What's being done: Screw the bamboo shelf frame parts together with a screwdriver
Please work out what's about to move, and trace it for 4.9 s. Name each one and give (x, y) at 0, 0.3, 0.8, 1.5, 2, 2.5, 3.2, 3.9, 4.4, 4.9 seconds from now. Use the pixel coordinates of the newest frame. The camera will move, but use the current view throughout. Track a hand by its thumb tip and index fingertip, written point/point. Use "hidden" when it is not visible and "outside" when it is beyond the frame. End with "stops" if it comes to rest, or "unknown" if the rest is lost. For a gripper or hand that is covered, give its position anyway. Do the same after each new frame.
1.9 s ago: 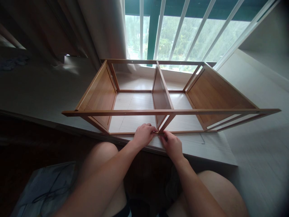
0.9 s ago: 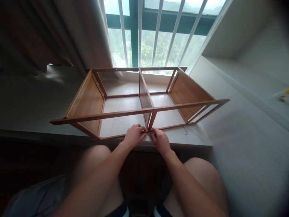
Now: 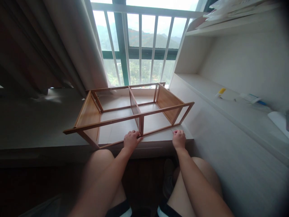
metal hex key: (173, 131) (170, 138) (151, 149) (145, 144) stops
left hand: (142, 138)/(140, 137) (142, 139)/(139, 138) (142, 137)/(138, 137) (143, 132)/(139, 124) (145, 126)/(139, 125) (145, 125)/(141, 125) (146, 128)/(142, 127) stops
right hand: (175, 132)/(174, 133) (171, 137)/(170, 139) (151, 149)/(151, 149) (146, 144)/(148, 151) (145, 145)/(148, 151) (145, 144)/(149, 150) (144, 145)/(147, 152) (143, 144)/(144, 151) (143, 141)/(145, 149) (145, 142)/(146, 150)

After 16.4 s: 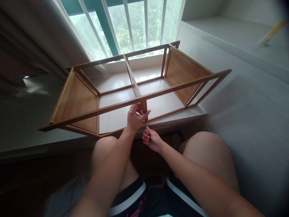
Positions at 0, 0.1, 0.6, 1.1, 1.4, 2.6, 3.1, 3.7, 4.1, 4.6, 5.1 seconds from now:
left hand: (149, 111)/(142, 109) (149, 111)/(142, 109) (149, 112)/(142, 109) (148, 130)/(141, 135) (145, 138)/(139, 138) (147, 140)/(144, 140) (145, 147)/(142, 142) (145, 147)/(144, 143) (148, 143)/(144, 141) stops

